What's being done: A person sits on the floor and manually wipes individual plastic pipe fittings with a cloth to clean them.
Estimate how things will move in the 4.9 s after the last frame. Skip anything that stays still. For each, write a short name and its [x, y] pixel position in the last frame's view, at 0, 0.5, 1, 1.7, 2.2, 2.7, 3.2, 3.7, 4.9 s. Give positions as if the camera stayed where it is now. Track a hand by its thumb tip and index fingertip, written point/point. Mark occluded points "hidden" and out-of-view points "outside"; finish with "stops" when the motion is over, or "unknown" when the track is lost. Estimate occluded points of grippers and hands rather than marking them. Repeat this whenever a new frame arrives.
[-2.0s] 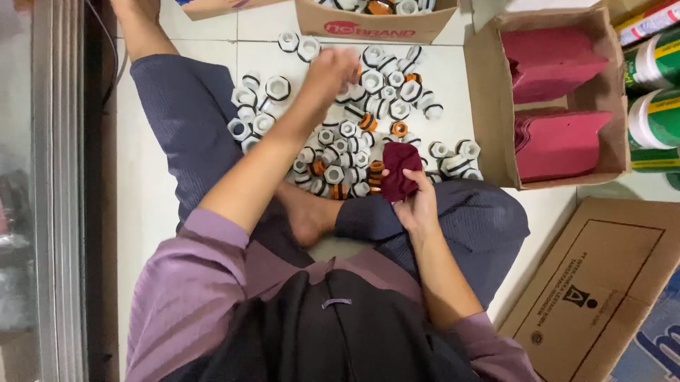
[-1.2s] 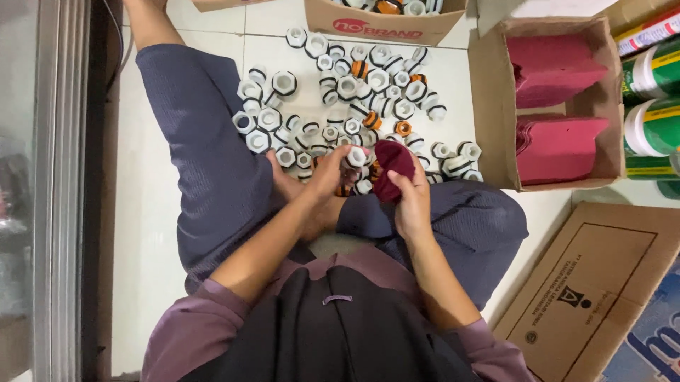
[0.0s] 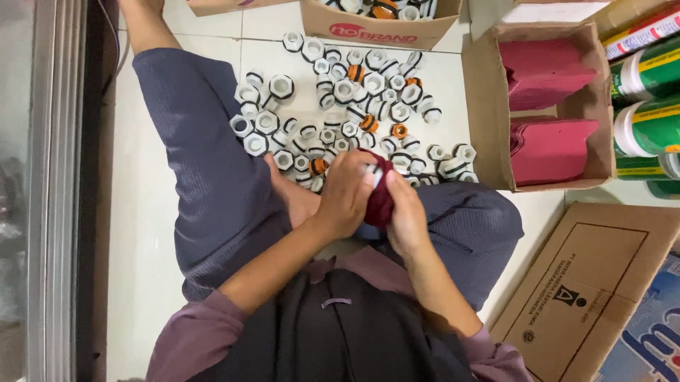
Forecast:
maroon cloth: [379, 193] [365, 177] [368, 168] [360, 181] [389, 184] [398, 169] [393, 171] [399, 174] [372, 158]
white pipe fitting with black ring: [371, 174] [360, 159] [354, 162] [344, 165] [329, 119] hidden hidden hidden hidden
white pipe fitting with black ring: hidden hidden hidden hidden hidden hidden hidden [358, 138] [356, 167]
left hand: [372, 174]/[381, 162] [350, 148]/[372, 152] [344, 160]/[369, 171] [340, 151]/[354, 155] [318, 110]/[324, 121] [359, 96]/[359, 89] [350, 122]/[350, 112] [351, 127]/[356, 131] [347, 152]/[364, 149]
right hand: [385, 177]/[369, 166] [364, 181]/[360, 186] [367, 181]/[362, 162] [359, 192]/[348, 186] [398, 166]/[384, 166] [394, 170]/[400, 151] [394, 163]/[397, 148] [399, 166]/[410, 150] [374, 174]/[371, 145]

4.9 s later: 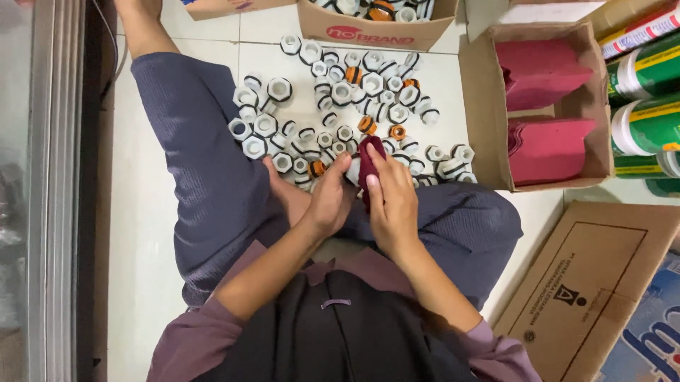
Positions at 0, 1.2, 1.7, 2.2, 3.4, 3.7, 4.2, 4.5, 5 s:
maroon cloth: [371, 161] [363, 205] [359, 177] [348, 170] [385, 179] [392, 174] [388, 172] [384, 172] [345, 152]
white pipe fitting with black ring: [355, 170] [354, 177] [350, 162] hidden [355, 82] hidden hidden hidden hidden
left hand: [346, 155]/[362, 152] [348, 152]/[356, 143] [335, 146]/[362, 155] [340, 154]/[353, 160] [341, 54]/[341, 97] [369, 70]/[369, 77] [307, 123]/[293, 103] [306, 114]/[298, 105] [332, 138]/[343, 145]
right hand: [373, 177]/[370, 148] [376, 178]/[362, 170] [352, 190]/[350, 177] [348, 195]/[333, 165] [395, 167]/[388, 166] [404, 163]/[390, 155] [396, 157]/[391, 159] [390, 156]/[387, 161] [344, 176]/[336, 154]

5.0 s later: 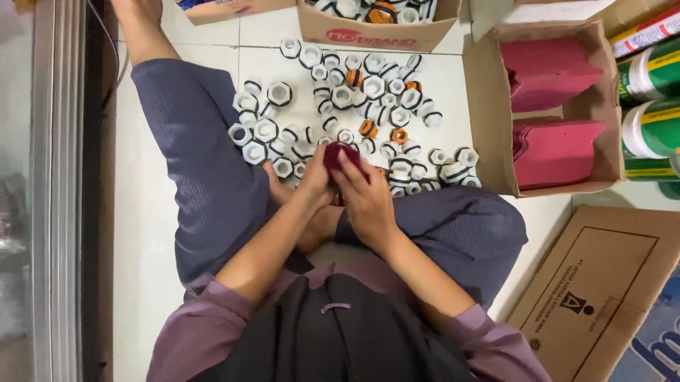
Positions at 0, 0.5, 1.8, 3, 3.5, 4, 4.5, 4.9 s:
maroon cloth: [342, 160] [344, 164] [386, 192] [348, 156] [344, 165] [360, 201] [351, 187] [333, 178]
white pipe fitting with black ring: [342, 97] [342, 97] [342, 97] hidden hidden [349, 174] [338, 177] [337, 173]
left hand: [330, 144]/[342, 151] [340, 150]/[350, 152] [323, 1]/[336, 18] [342, 148]/[364, 152] [332, 151]/[349, 168] [338, 154]/[349, 170] [335, 146]/[346, 151] [330, 149]/[351, 158]
right hand: [341, 184]/[333, 163] [341, 186]/[343, 159] [390, 189]/[387, 172] [340, 180]/[331, 155] [333, 193]/[332, 171] [377, 165]/[355, 173] [348, 197]/[347, 186] [329, 202]/[322, 174]

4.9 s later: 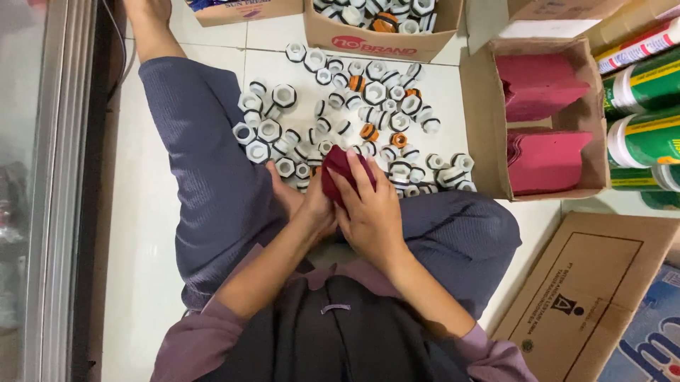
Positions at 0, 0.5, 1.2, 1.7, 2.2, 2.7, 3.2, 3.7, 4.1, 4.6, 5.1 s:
maroon cloth: [342, 174] [343, 191] [365, 210] [404, 168] [384, 166] [388, 181] [389, 176] [408, 186] [422, 177] [368, 176] [352, 184]
white pipe fitting with black ring: [374, 92] [374, 92] [374, 92] [374, 92] [374, 92] [374, 92] [374, 92] [377, 92] [377, 100] [355, 184] [333, 176]
left hand: [338, 147]/[357, 156] [327, 146]/[350, 155] [324, 139]/[355, 156] [384, 7]/[380, 12] [385, 182]/[369, 167] [381, 198]/[365, 172] [373, 167]/[361, 154] [372, 99]/[372, 96] [367, 89]/[372, 103] [351, 162]/[366, 158] [335, 157]/[355, 161]
right hand: [336, 198]/[332, 170] [341, 212]/[340, 186] [363, 181]/[349, 190] [412, 170]/[394, 155] [392, 165]/[390, 155] [380, 172]/[391, 159] [378, 185]/[394, 161] [414, 207]/[406, 173] [429, 190]/[419, 169] [374, 195]/[370, 153] [347, 206]/[339, 176]

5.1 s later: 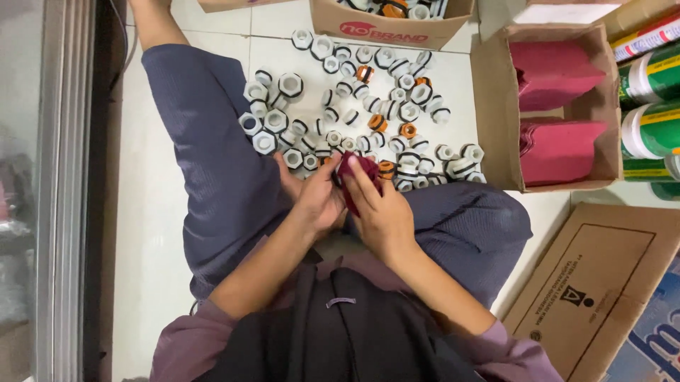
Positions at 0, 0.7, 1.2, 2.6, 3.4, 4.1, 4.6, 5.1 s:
maroon cloth: [358, 178] [388, 196] [362, 187] [383, 183] [381, 173] [364, 191] [386, 169] [382, 185]
white pipe fitting with black ring: [338, 170] [344, 181] hidden [364, 171] [363, 186] [361, 170] [366, 184] [372, 173]
left hand: [340, 150]/[361, 154] [377, 183]/[357, 172] [355, 158]/[365, 157] [352, 151]/[366, 165] [349, 162]/[366, 166] [342, 155]/[365, 171] [348, 156]/[362, 163] [358, 166]/[358, 166]
right hand: [353, 200]/[345, 170] [394, 190]/[391, 172] [362, 217]/[351, 166] [371, 189]/[383, 165] [383, 188]/[386, 162] [364, 207]/[342, 191] [393, 191]/[381, 166] [394, 180]/[389, 163]

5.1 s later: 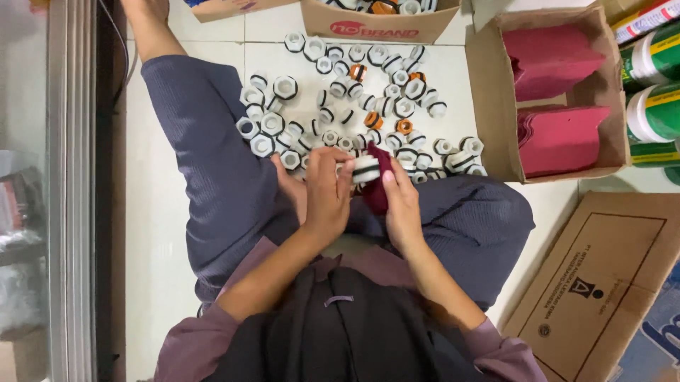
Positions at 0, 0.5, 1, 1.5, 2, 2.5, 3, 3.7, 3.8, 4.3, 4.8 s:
maroon cloth: [377, 181] [362, 201] [409, 169] [415, 162] [405, 165] [396, 165] [378, 174] [370, 196] [370, 203] [390, 193] [396, 171]
white pipe fitting with black ring: [364, 170] [350, 169] hidden hidden hidden hidden hidden hidden hidden hidden hidden
white pipe fitting with black ring: hidden hidden [345, 169] [351, 169] [356, 168] [362, 168] [340, 165] [365, 183] [362, 180] [373, 176] [361, 173]
left hand: [349, 163]/[351, 163] [330, 146]/[355, 146] outside [342, 179]/[344, 172] [338, 166]/[339, 159] [345, 157]/[353, 156] [335, 156]/[332, 168] [348, 171]/[358, 170] [349, 176]/[353, 169] [374, 185]/[376, 158] [347, 157]/[365, 160]
right hand: [388, 176]/[384, 159] [369, 173]/[349, 174] [402, 175]/[404, 158] [407, 166]/[411, 155] [401, 166]/[404, 155] [400, 157]/[399, 147] [390, 191]/[368, 173] [380, 170]/[357, 170] [374, 174]/[354, 174] [372, 188]/[376, 167] [393, 170]/[397, 148]

